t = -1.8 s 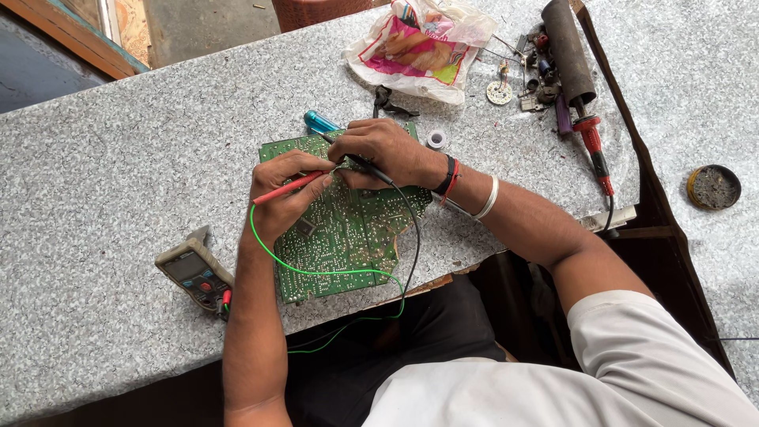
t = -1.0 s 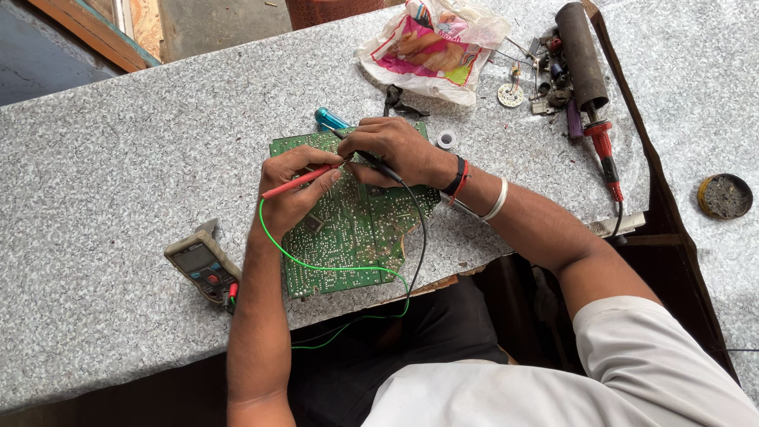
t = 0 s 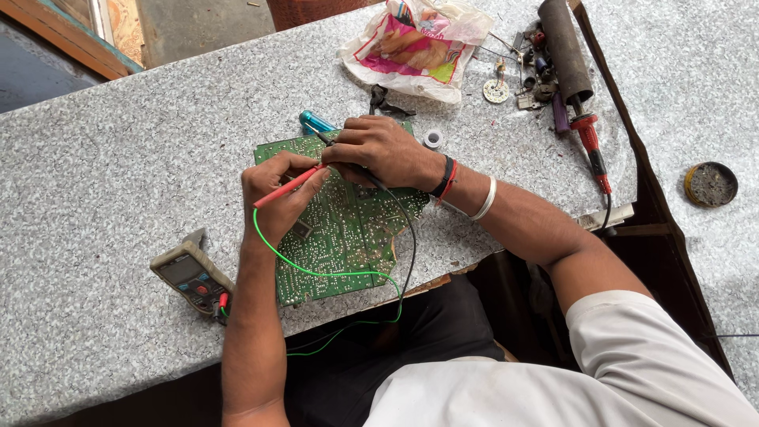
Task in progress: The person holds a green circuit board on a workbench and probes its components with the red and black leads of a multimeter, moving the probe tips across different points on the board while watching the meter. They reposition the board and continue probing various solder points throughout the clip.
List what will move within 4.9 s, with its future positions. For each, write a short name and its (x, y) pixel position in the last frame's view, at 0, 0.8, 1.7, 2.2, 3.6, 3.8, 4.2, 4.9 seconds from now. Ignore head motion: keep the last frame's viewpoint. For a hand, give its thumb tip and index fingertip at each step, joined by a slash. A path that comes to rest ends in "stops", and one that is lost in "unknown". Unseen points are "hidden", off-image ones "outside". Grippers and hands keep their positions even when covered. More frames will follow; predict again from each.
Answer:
red multimeter probe: (287, 187) (220, 267) (235, 281) (158, 327) (77, 358) (65, 357) (74, 376) (57, 386)
black multimeter probe: (356, 164) (252, 263) (291, 271) (227, 309) (142, 363) (135, 362) (128, 365) (129, 361)
left hand: (325, 172)/(313, 163) (245, 266)/(236, 257) (263, 268)/(253, 260) (193, 313)/(181, 304) (130, 350)/(116, 340) (125, 352)/(112, 342) (120, 361)/(106, 349) (102, 368)/(94, 348)
right hand: (342, 175)/(326, 157) (242, 272)/(231, 260) (289, 278)/(269, 271) (232, 320)/(204, 311) (141, 388)/(110, 362) (135, 385)/(101, 366) (119, 379)/(87, 366) (104, 368)/(98, 356)

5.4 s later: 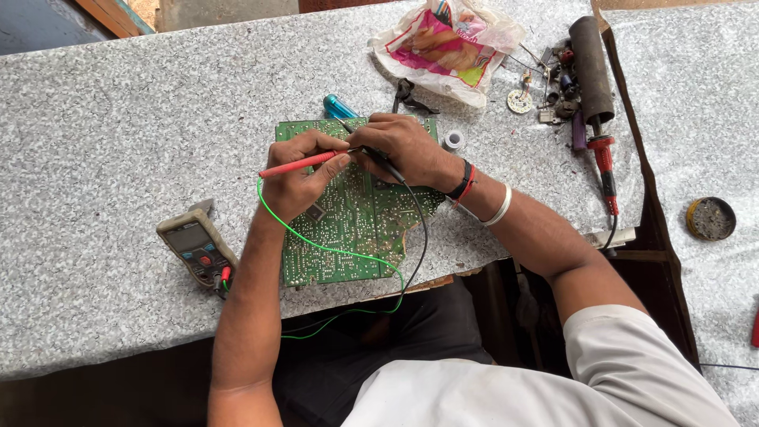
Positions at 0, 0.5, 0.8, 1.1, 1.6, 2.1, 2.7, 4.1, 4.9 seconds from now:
red multimeter probe: (302, 164) (293, 161) (288, 166) (272, 161) (246, 152) (246, 159) (247, 163) (221, 169) (213, 174)
black multimeter probe: (375, 155) (376, 161) (371, 167) (360, 161) (339, 152) (345, 156) (338, 161) (317, 167) (312, 174)
left hand: (347, 158)/(343, 146) (342, 160)/(335, 151) (340, 167)/(333, 158) (327, 163)/(320, 152) (303, 154)/(299, 143) (307, 159)/(296, 138) (304, 159)/(296, 140) (283, 170)/(273, 149) (275, 172)/(266, 150)
right hand: (362, 162)/(358, 149) (351, 165)/(348, 156) (347, 173)/(339, 162) (334, 168)/(328, 156) (315, 160)/(313, 148) (319, 163)/(308, 149) (317, 167)/(306, 153) (293, 174)/(283, 162) (286, 180)/(276, 167)

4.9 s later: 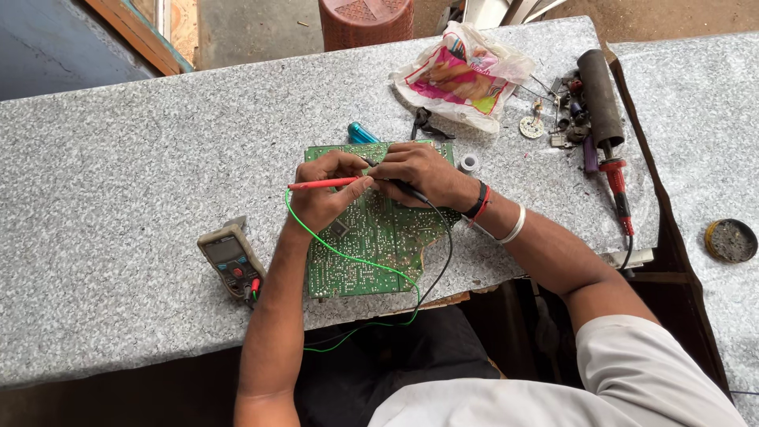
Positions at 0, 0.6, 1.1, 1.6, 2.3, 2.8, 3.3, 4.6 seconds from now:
red multimeter probe: (326, 183) (315, 186) (310, 185) (297, 184) (273, 177) (273, 184) (286, 195) (258, 168)
black multimeter probe: (397, 183) (389, 185) (384, 186) (378, 184) (362, 174) (362, 181) (369, 182) (383, 144)
left hand: (369, 181)/(362, 166) (362, 186)/(354, 168) (355, 185)/(347, 168) (347, 182)/(341, 165) (329, 174)/(322, 157) (327, 180)/(322, 167) (342, 191)/(323, 131) (302, 146)/(296, 137)
right hand: (378, 187)/(372, 178) (370, 192)/(363, 181) (364, 192)/(357, 181) (359, 191)/(350, 180) (346, 182)/(334, 168) (340, 188)/(332, 175) (345, 186)/(338, 172) (353, 137)/(327, 112)

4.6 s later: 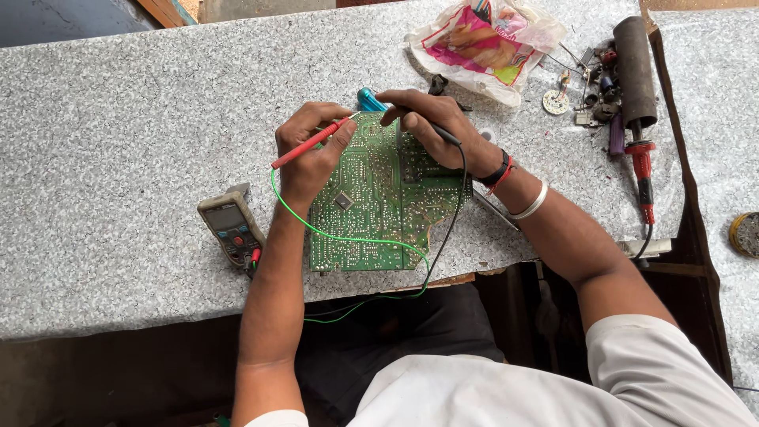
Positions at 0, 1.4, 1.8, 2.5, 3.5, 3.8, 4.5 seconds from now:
red multimeter probe: (312, 142) (332, 163) (332, 164) (329, 163) (326, 169) (322, 176) (318, 175)
black multimeter probe: (431, 126) (422, 144) (423, 148) (427, 145) (422, 151) (417, 157) (417, 158)
left hand: (353, 124)/(347, 114) (371, 149)/(375, 129) (371, 150)/(376, 132) (370, 151)/(379, 128) (367, 155)/(375, 137) (365, 161)/(373, 144) (362, 161)/(371, 149)
right hand: (406, 118)/(379, 92) (400, 142)/(386, 124) (396, 141)/(387, 126) (385, 138)/(392, 126) (388, 139)/(388, 131) (390, 148)/(386, 138) (385, 150)/(382, 138)

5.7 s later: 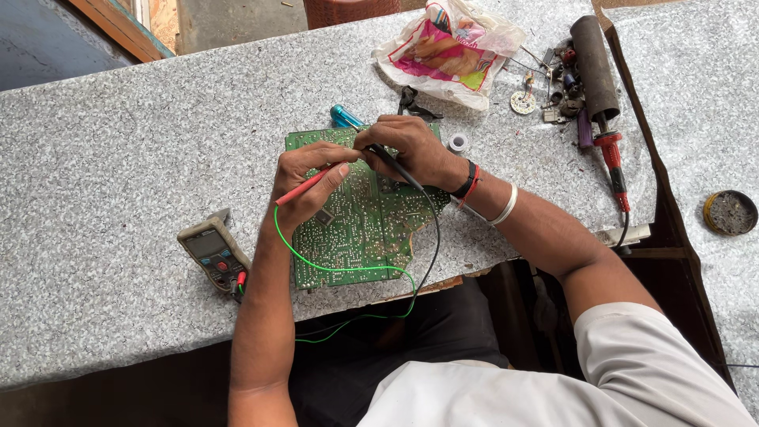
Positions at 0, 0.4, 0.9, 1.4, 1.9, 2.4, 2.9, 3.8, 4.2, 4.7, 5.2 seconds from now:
red multimeter probe: (304, 186) (302, 185) (302, 184) (245, 187) (236, 214) (229, 227) (223, 232) (224, 240) (220, 246) (208, 253) (199, 255)
black multimeter probe: (390, 160) (392, 159) (398, 154) (414, 132) (391, 181) (374, 199) (369, 209) (370, 218) (375, 224) (385, 214) (390, 191)
green circuit board: (362, 206) (362, 206) (362, 206) (362, 221) (351, 249) (340, 261) (333, 267) (343, 279) (346, 285) (341, 293) (335, 296)
left hand: (346, 170)/(354, 155) (346, 169)/(354, 154) (340, 158)/(346, 140) (265, 146)/(264, 146) (258, 175)/(259, 185) (255, 190)/(251, 187) (249, 196)/(246, 193) (251, 202)/(249, 199) (251, 205)/(248, 201) (243, 211)/(240, 208) (236, 210)/(233, 205)
right hand: (369, 156)/(360, 147) (366, 155)/(361, 147) (366, 149)/(355, 136) (381, 127)/(383, 118) (366, 189)/(355, 176) (358, 210)/(345, 203) (351, 225)/(337, 213) (351, 229)/(334, 217) (356, 237)/(339, 225) (356, 221)/(345, 209) (351, 180)/(341, 152)

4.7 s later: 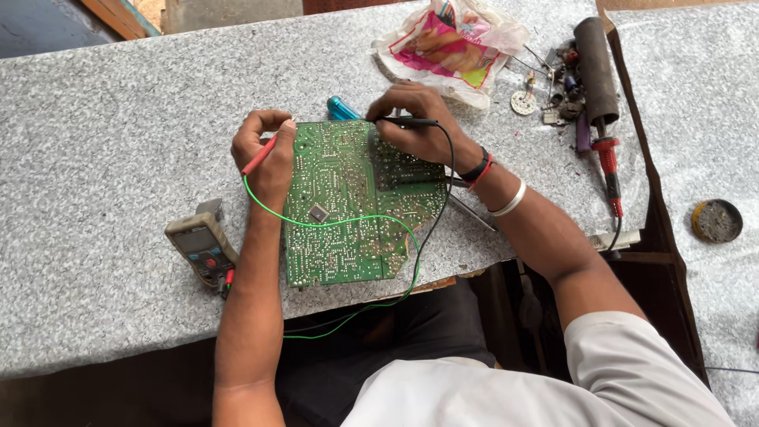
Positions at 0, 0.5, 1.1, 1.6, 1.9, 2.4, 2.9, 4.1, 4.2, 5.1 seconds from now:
red multimeter probe: (260, 155) (254, 155) (252, 148) (252, 145) (252, 144) (254, 148) (257, 152) (256, 152) (256, 152) (277, 170)
black multimeter probe: (404, 121) (411, 99) (417, 74) (408, 73) (417, 101) (418, 95) (407, 113) (393, 96) (394, 97) (382, 142)
left hand: (289, 123)/(286, 121) (285, 121)/(282, 118) (282, 110)/(280, 108) (283, 106)/(280, 106) (282, 101)/(282, 103) (292, 100)/(284, 108) (289, 102)/(283, 112) (283, 99)/(278, 110) (284, 98)/(278, 110) (340, 166)/(319, 139)
right hand: (382, 125)/(374, 117) (382, 89)/(376, 66) (403, 93)/(424, 22) (391, 92)/(401, 26) (383, 92)/(365, 58) (385, 87)/(374, 35) (369, 106)/(354, 50) (368, 105)/(387, 18) (366, 108)/(385, 18) (348, 156)/(333, 133)

